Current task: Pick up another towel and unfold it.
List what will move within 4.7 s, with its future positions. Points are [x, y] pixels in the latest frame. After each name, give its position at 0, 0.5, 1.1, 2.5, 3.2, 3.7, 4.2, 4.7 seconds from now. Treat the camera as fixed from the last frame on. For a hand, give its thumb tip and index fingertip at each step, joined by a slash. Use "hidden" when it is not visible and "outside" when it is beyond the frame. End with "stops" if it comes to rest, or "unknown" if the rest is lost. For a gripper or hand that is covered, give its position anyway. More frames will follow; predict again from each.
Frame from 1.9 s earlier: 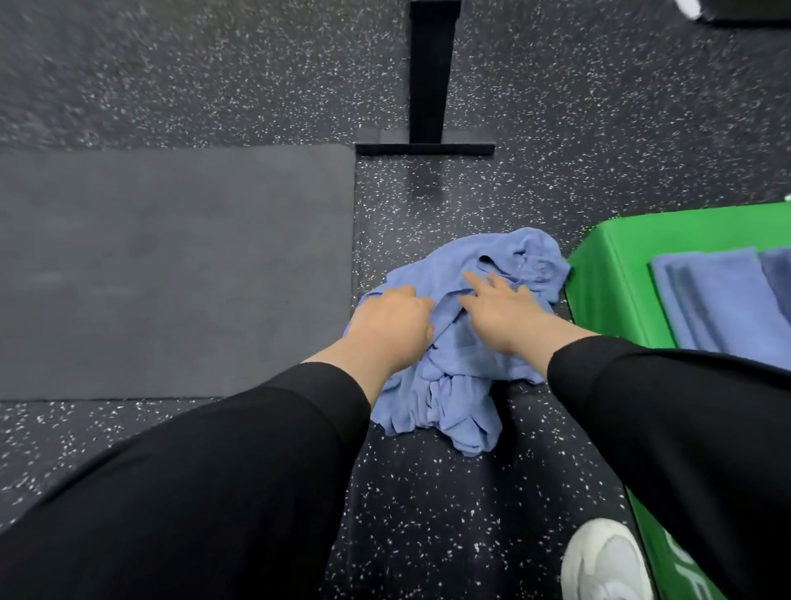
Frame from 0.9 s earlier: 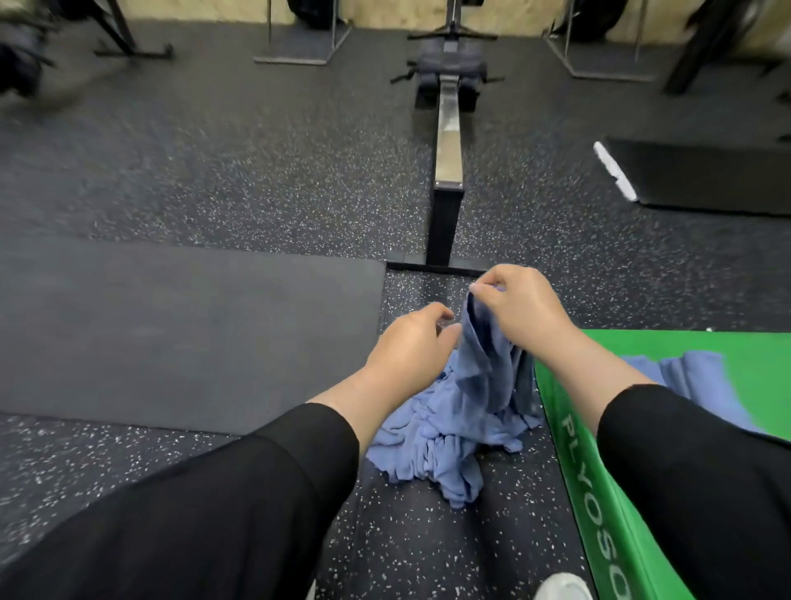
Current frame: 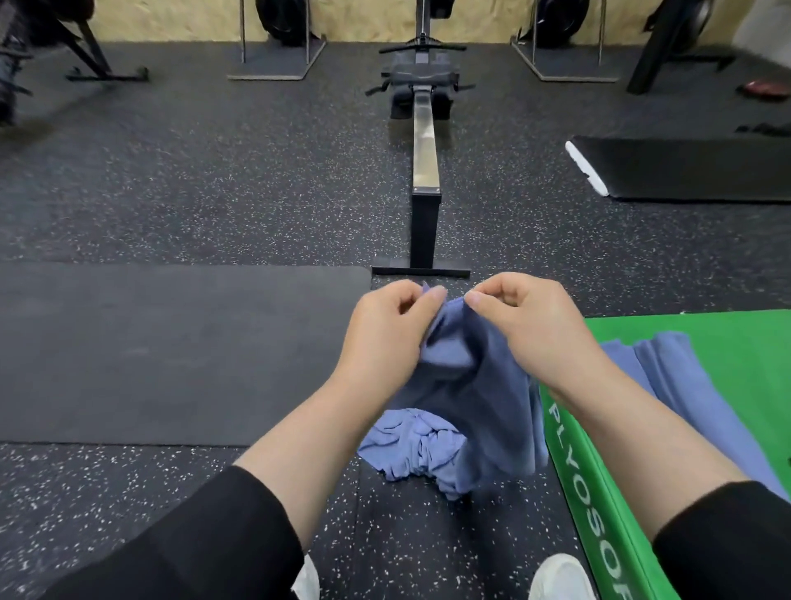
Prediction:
blue yoga towel: [480, 384] [459, 365] [479, 396] [477, 378] [456, 377] [436, 354] [430, 389] [445, 388]
left hand: [440, 289]/[418, 325] [443, 266]/[420, 298] [476, 303]/[485, 288] [463, 310]/[467, 297] [445, 292]/[435, 309] [399, 282]/[390, 304] [398, 283]/[395, 315] [460, 302]/[462, 309]
right hand: [469, 294]/[467, 307] [470, 302]/[476, 311] [473, 310]/[459, 308] [464, 304]/[456, 309] [461, 307]/[463, 312] [481, 289]/[512, 321] [464, 313]/[461, 336] [455, 303]/[431, 311]

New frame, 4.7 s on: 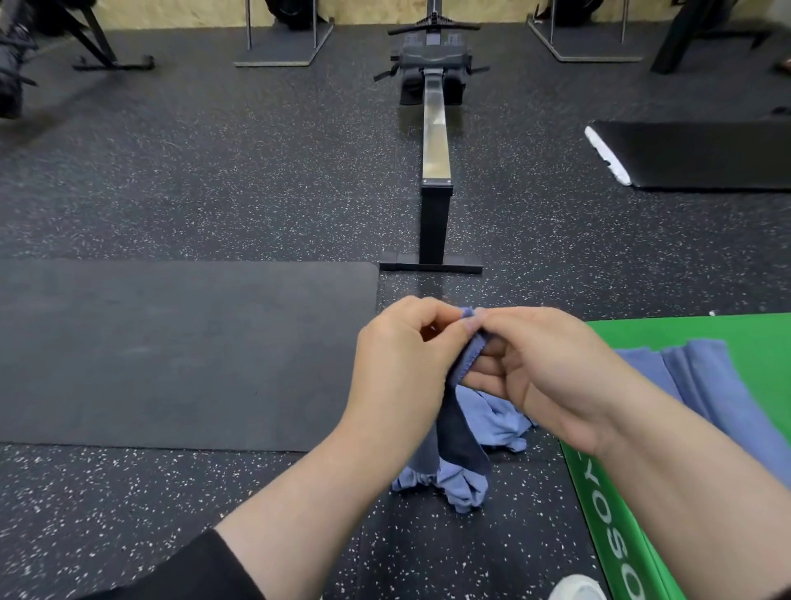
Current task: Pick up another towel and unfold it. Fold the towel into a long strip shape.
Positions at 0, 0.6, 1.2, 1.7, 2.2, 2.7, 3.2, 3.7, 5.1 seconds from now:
blue yoga towel: [455, 408] [466, 396] [463, 430] [462, 414] [439, 452] [438, 423] [438, 444] [383, 532] [428, 437]
left hand: [474, 320]/[476, 331] [421, 314]/[450, 295] [445, 386]/[440, 394] [284, 368]/[289, 373] [260, 367]/[308, 357] [278, 342]/[268, 363] [291, 330]/[287, 355] [497, 373]/[487, 393] [265, 366]/[265, 390]
right hand: [468, 320]/[440, 329] [492, 330]/[467, 343] [563, 322]/[525, 332] [600, 335]/[559, 341] [584, 374]/[614, 378] [605, 366]/[641, 373] [616, 383]/[648, 388] [440, 431]/[449, 404] [604, 337]/[587, 338]

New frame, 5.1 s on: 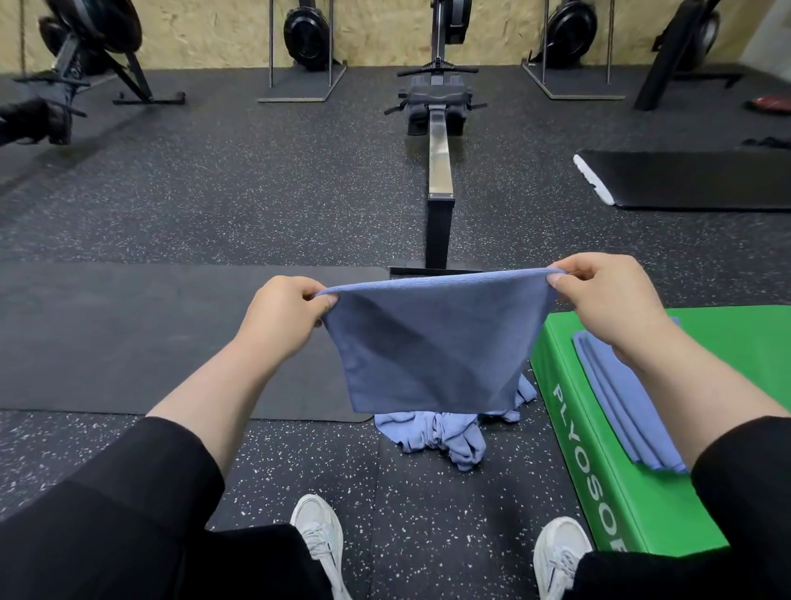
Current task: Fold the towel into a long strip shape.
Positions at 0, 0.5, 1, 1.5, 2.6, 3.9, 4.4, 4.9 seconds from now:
blue yoga towel: [439, 343] [437, 323] [441, 365] [448, 322] [450, 321] [444, 300] [452, 316] [439, 307]
left hand: [328, 296]/[329, 312] [337, 275]/[321, 292] [399, 277]/[396, 288] [448, 277]/[446, 286] [415, 309]/[410, 308] [409, 273]/[414, 269] [436, 285]/[413, 295] [431, 272]/[419, 287]
right hand: [554, 274]/[543, 275] [562, 270]/[558, 282] [499, 291]/[489, 304] [458, 276]/[441, 282] [482, 273]/[464, 276] [492, 264]/[475, 264] [463, 274]/[461, 272] [446, 275]/[445, 280]

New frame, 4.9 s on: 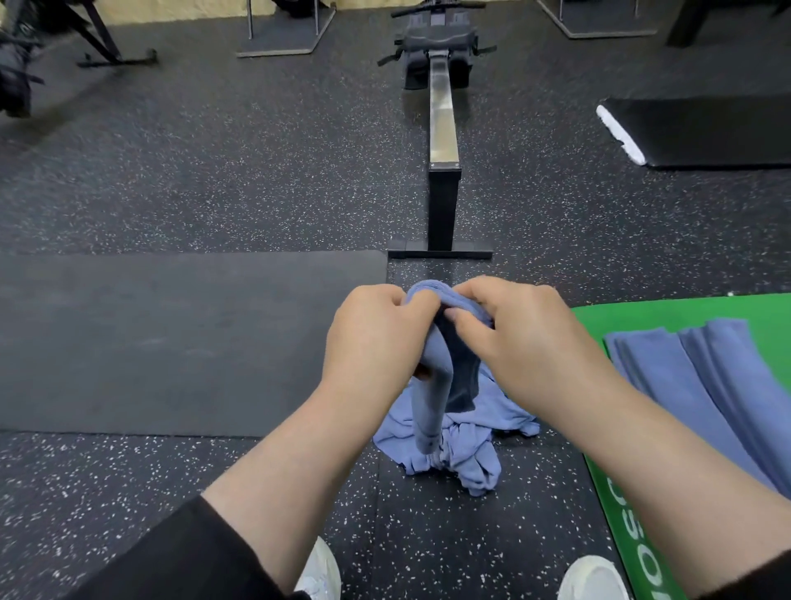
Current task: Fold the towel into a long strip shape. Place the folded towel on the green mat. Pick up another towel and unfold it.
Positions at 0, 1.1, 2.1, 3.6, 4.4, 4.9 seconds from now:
blue yoga towel: [442, 359] [434, 348] [442, 327] [720, 420] [691, 374] [691, 374]
left hand: [430, 306]/[412, 330] [433, 259]/[425, 274] [410, 228]/[404, 222] [708, 377]/[697, 359] [567, 369]/[555, 365] [435, 393]/[429, 386]
right hand: [453, 308]/[452, 312] [444, 321]/[438, 297] [464, 398]/[463, 381] [772, 511]/[784, 509] [613, 391]/[609, 382] [493, 386]/[490, 380]

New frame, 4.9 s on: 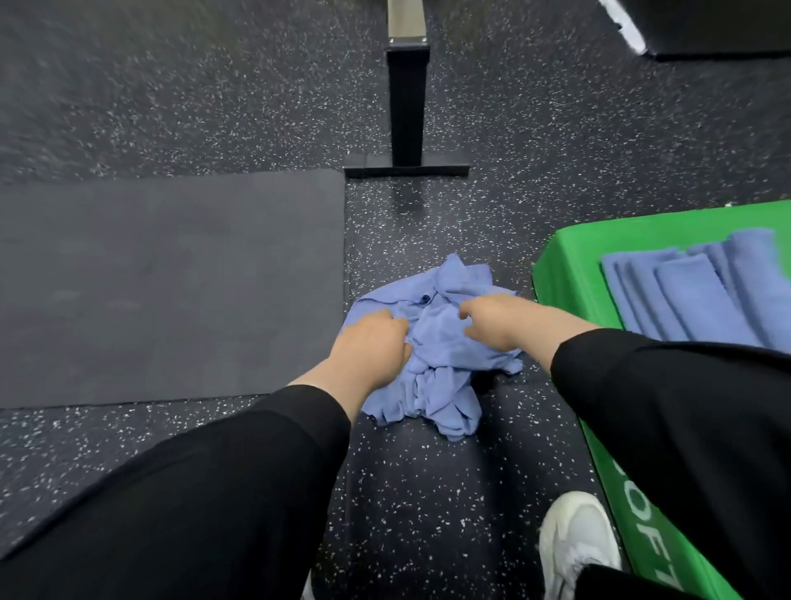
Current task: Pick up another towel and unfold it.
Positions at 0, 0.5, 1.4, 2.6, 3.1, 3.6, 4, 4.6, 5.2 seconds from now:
blue yoga towel: [445, 328] [445, 328] [491, 205] [444, 266] [456, 260] [451, 311] [392, 287] [445, 319] [418, 266]
left hand: [404, 339]/[397, 331] [424, 333]/[417, 329] [444, 198]/[435, 168] [370, 199]/[339, 236] [291, 58]/[334, 132] [371, 45]/[369, 163] outside/[89, 100] [449, 173]/[427, 208] [332, 104]/[331, 73]
right hand: [473, 325]/[469, 318] [484, 336]/[478, 328] [567, 124]/[531, 121] [567, 118]/[532, 144] [541, 102]/[530, 167] [499, 138]/[481, 187] [459, 221]/[487, 244] [474, 172]/[465, 160] [510, 163]/[471, 185]

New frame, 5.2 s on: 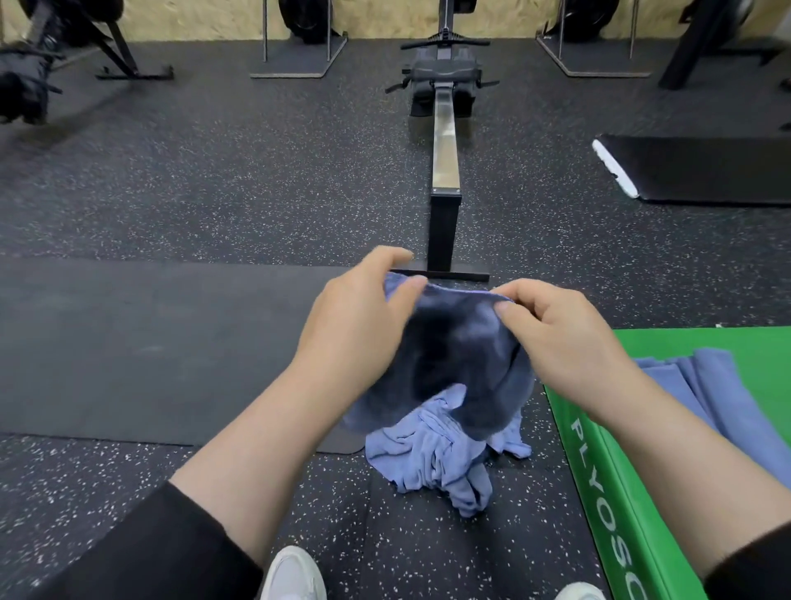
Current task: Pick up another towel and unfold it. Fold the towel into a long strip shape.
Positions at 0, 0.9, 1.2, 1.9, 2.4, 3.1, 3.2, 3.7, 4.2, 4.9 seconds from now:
blue yoga towel: [447, 353] [460, 358] [454, 394] [444, 359] [450, 409] [448, 362] [453, 369] [459, 366] [488, 409] [485, 409]
left hand: [418, 279]/[417, 262] [420, 303]/[425, 272] [467, 310]/[459, 300] [401, 277]/[393, 297] [411, 296]/[412, 313] [448, 300]/[459, 309] [464, 316]/[479, 318] [428, 310]/[455, 319] [472, 361]/[476, 366] [297, 374]/[313, 384]
right hand: [499, 305]/[479, 315] [486, 309]/[471, 319] [479, 309]/[464, 316] [516, 325]/[508, 335] [492, 301]/[514, 351] [475, 322]/[450, 333] [474, 314]/[441, 322] [488, 326]/[468, 337] [515, 311]/[482, 320] [606, 323]/[562, 329]

